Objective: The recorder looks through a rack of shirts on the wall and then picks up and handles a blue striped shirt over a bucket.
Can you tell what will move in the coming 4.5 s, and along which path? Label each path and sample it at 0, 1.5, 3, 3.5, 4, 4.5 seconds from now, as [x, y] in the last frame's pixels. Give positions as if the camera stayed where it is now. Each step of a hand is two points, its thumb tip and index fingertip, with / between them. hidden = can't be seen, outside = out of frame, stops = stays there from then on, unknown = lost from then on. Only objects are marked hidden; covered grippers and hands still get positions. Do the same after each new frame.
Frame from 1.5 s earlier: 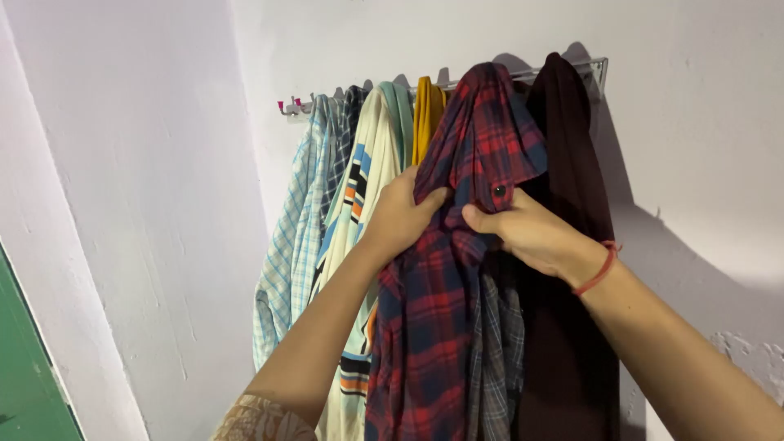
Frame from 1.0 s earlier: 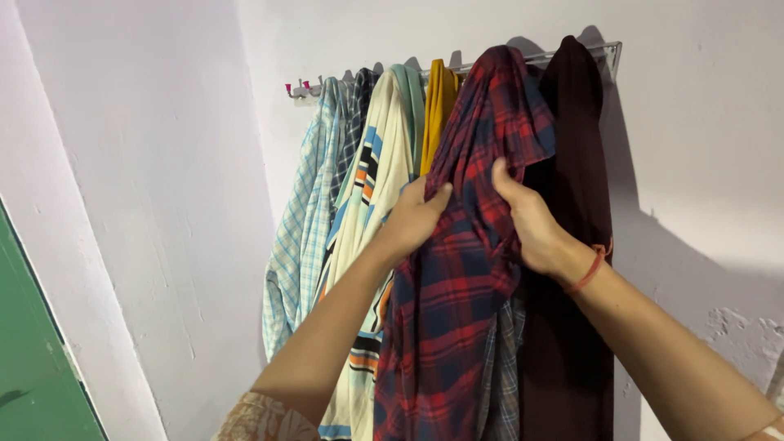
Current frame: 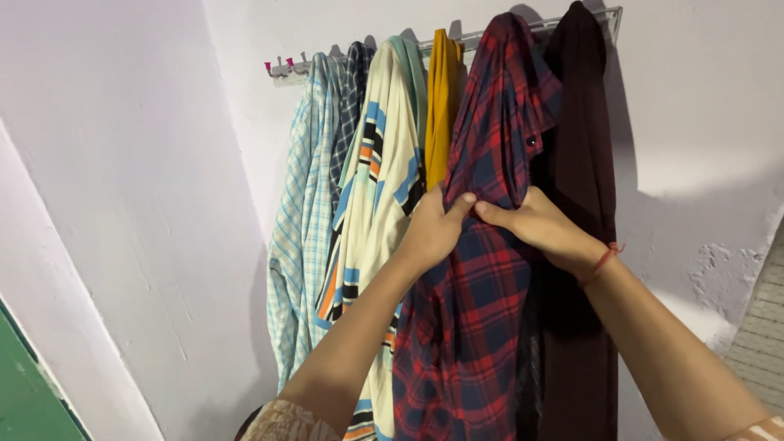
red and navy plaid shirt: [480, 233] [481, 259] [439, 270] [455, 271] [460, 266] [482, 265]
left hand: [470, 194]/[458, 176] [469, 231]/[458, 209] [405, 281]/[382, 275] [424, 302]/[426, 271] [431, 282]/[389, 256] [479, 261]/[460, 261]
right hand: [477, 207]/[472, 204] [482, 258]/[476, 252] [465, 302]/[454, 261] [480, 305]/[479, 282] [489, 299]/[473, 256] [506, 313]/[523, 297]

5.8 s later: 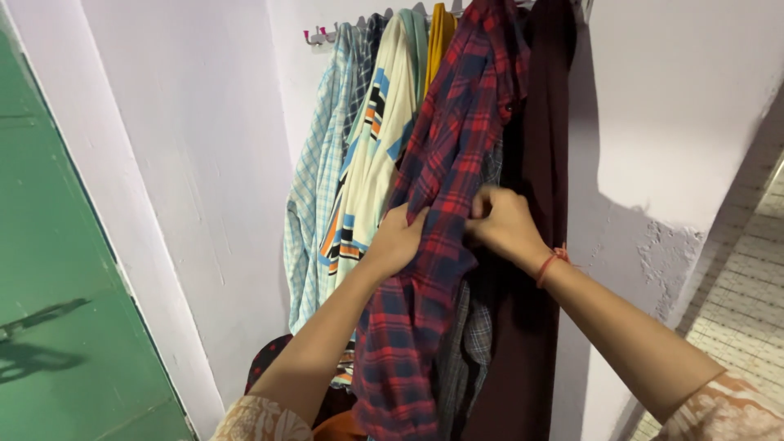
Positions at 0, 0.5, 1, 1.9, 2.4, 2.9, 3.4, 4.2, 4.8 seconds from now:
red and navy plaid shirt: [441, 214] [415, 212] [428, 216] [424, 219] [419, 220] [428, 222] [421, 215] [444, 216] [451, 221]
left hand: [427, 206]/[432, 206] [411, 225]/[386, 214] [391, 219]/[380, 204] [415, 247]/[415, 233] [392, 249]/[382, 237] [413, 263]/[385, 261] [410, 226]/[377, 202] [430, 217]/[402, 173] [431, 225]/[405, 196]
right hand: [466, 225]/[481, 220] [440, 239]/[438, 223] [445, 208]/[453, 213] [411, 249]/[413, 238] [437, 267]/[435, 242] [440, 281]/[430, 264] [430, 215]/[431, 211] [454, 180]/[496, 148] [469, 203]/[485, 151]

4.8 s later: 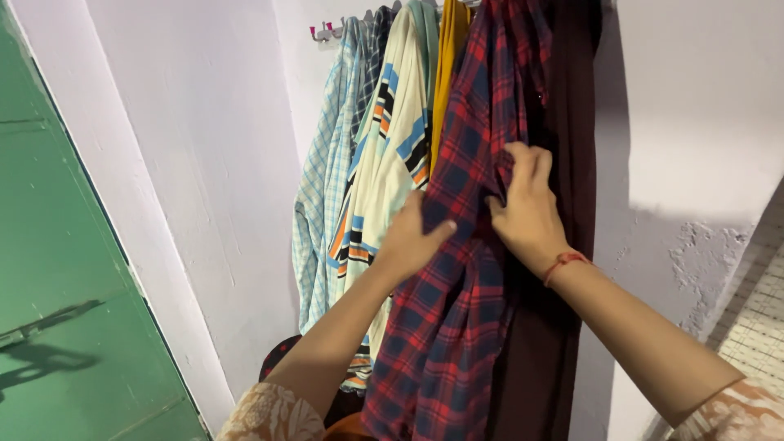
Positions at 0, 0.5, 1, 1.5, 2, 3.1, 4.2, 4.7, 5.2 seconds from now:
red and navy plaid shirt: [472, 220] [484, 232] [482, 234] [486, 226] [483, 235] [482, 242] [482, 235] [483, 234] [479, 244]
mustard yellow tank top: [447, 74] [447, 74] [447, 74] [453, 122] [409, 172] [418, 164] [447, 123] [443, 90] [437, 105]
cream shirt with blue, black and orange stripes: [382, 178] [382, 178] [382, 178] [382, 178] [382, 178] [382, 178] [377, 159] [382, 134] [368, 143]
left hand: [450, 225]/[422, 194] [456, 228]/[451, 214] [441, 216]/[452, 210] [446, 190]/[427, 183] [362, 173]/[364, 180] [396, 213]/[384, 180] [398, 210]/[399, 188] [416, 194]/[398, 145] [371, 199]/[402, 157]
right hand: [491, 201]/[509, 147] [477, 210]/[473, 203] [476, 201]/[473, 203] [475, 197]/[465, 197] [475, 197]/[466, 197] [484, 205]/[463, 201] [454, 188]/[470, 182] [441, 188]/[437, 172] [444, 200]/[455, 191]

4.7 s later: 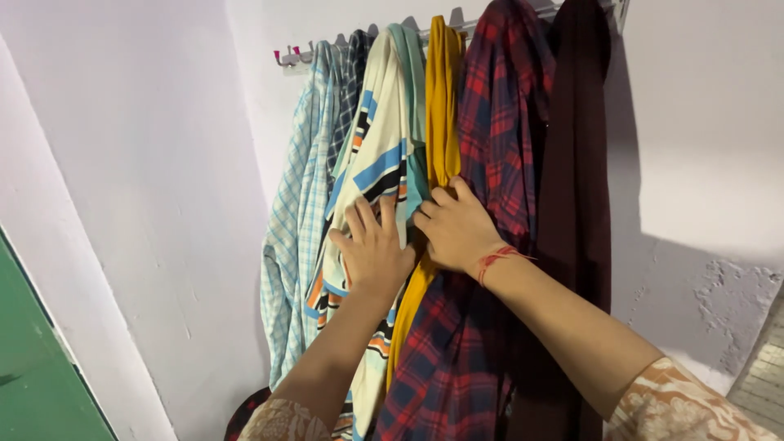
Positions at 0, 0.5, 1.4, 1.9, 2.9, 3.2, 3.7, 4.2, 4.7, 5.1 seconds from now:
red and navy plaid shirt: [478, 288] [474, 299] [467, 307] [472, 309] [481, 301] [485, 309] [494, 252] [499, 238] [503, 241] [501, 226]
mustard yellow tank top: [442, 165] [446, 169] [437, 173] [440, 180] [448, 173] [456, 174] [453, 178] [450, 171] [452, 170] [451, 160]
cream shirt with blue, black and orange stripes: [368, 202] [356, 205] [361, 218] [355, 216] [380, 227] [387, 227] [389, 235] [396, 228] stops
mint teal shirt: [415, 165] [415, 165] [401, 198] [406, 159] [429, 101] [429, 101] [429, 101] [426, 100] [429, 109] [425, 96]
left hand: [403, 245]/[383, 195] [355, 252]/[387, 206] [407, 254]/[356, 207] [364, 263]/[359, 218] [421, 287]/[411, 256] [422, 283]/[421, 255] [404, 240]/[355, 202] [414, 246]/[385, 233] [416, 251]/[385, 238] [410, 250]/[396, 234]
right hand: [430, 239]/[425, 221] [433, 251]/[444, 241] [424, 251]/[421, 237] [426, 250]/[400, 227] [421, 253]/[417, 239] [428, 255]/[420, 236] [430, 255]/[426, 244] [425, 249]/[414, 235] [416, 239]/[383, 215] [415, 229]/[396, 215]

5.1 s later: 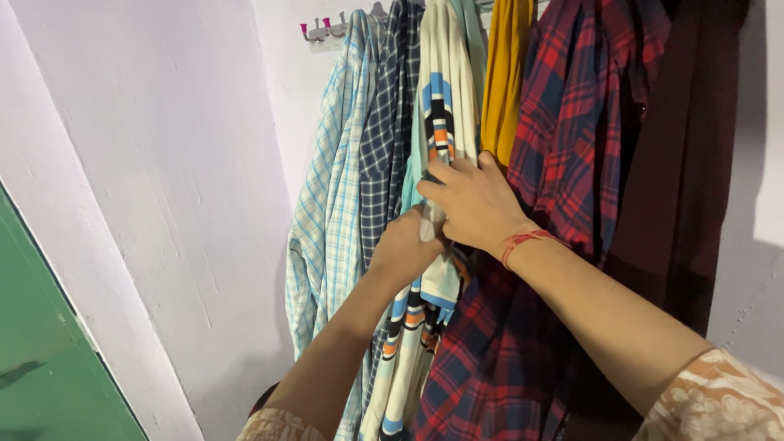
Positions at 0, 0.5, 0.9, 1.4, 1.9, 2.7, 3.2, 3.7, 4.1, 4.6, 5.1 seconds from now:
red and navy plaid shirt: [557, 208] [568, 194] [574, 188] [572, 181] [569, 187] [569, 181] [569, 183] [570, 185] [593, 185] [609, 188] [603, 203]
mustard yellow tank top: [500, 129] [503, 123] [508, 122] [507, 123] [509, 128] [503, 124] [502, 127] [505, 132] [525, 145] [538, 147] [536, 157]
cream shirt with blue, black and orange stripes: [435, 214] [433, 203] [434, 198] [433, 201] [443, 202] [439, 192] [437, 194] [440, 194] [452, 194] [465, 189] [465, 197]
mint teal shirt: [472, 49] [478, 43] [481, 33] [480, 33] [423, 150] [412, 133] [409, 134] [410, 134] [428, 135] [435, 131] [436, 135]
navy checked shirt: [385, 153] [385, 153] [385, 153] [385, 153] [385, 153] [385, 143] [384, 146] [385, 153] [398, 154] [411, 155] [399, 181]
left hand: [446, 236]/[428, 219] [432, 223]/[428, 216] [426, 226]/[405, 210] [427, 232]/[398, 196] [446, 248]/[450, 230] [399, 228]/[407, 191] [397, 229]/[405, 196] [398, 229]/[407, 192] [411, 225]/[389, 179] [420, 222]/[391, 183] [368, 209]/[358, 196]
right hand: [452, 212]/[430, 197] [452, 206]/[424, 186] [451, 213]/[419, 189] [442, 211]/[418, 192] [429, 203]/[403, 178] [427, 196]/[426, 192] [436, 202]/[423, 196] [440, 219]/[428, 199] [435, 213]/[434, 190] [441, 210]/[448, 193] [442, 226]/[449, 205]

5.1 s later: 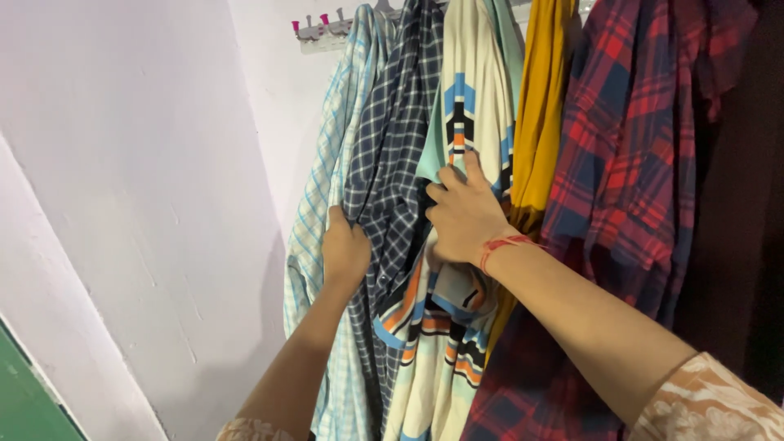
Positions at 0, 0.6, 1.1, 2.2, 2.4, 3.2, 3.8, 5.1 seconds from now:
red and navy plaid shirt: [606, 220] [598, 225] [627, 225] [615, 227] [634, 229] [651, 235] [658, 232] [627, 208]
mustard yellow tank top: [534, 172] [528, 176] [549, 176] [532, 185] [546, 185] [570, 193] [571, 190] [549, 172]
cream shirt with blue, black and orange stripes: [459, 214] [455, 220] [471, 220] [455, 226] [460, 226] [477, 220] [483, 216] [466, 206]
mint teal shirt: [431, 149] [425, 152] [440, 146] [419, 157] [427, 147] [443, 152] [454, 148] [443, 129]
navy checked shirt: [386, 196] [407, 177] [419, 171] [402, 173] [405, 166] [411, 171] [422, 167] [407, 153]
light blue checked shirt: [318, 214] [318, 214] [356, 213] [360, 214] [348, 216] [288, 212] [318, 204] [322, 203]
left hand: [353, 227]/[342, 212] [412, 280]/[419, 226] [401, 233]/[350, 199] [374, 227]/[321, 175] [351, 226]/[331, 190] [347, 221]/[317, 165] [395, 243]/[378, 170] [385, 244]/[382, 203]
right hand: [436, 245]/[442, 222] [437, 243]/[405, 206] [430, 229]/[438, 216] [398, 245]/[398, 228] [396, 231]/[397, 217] [401, 228]/[398, 221] [410, 225]/[421, 227] [398, 197]/[375, 177]

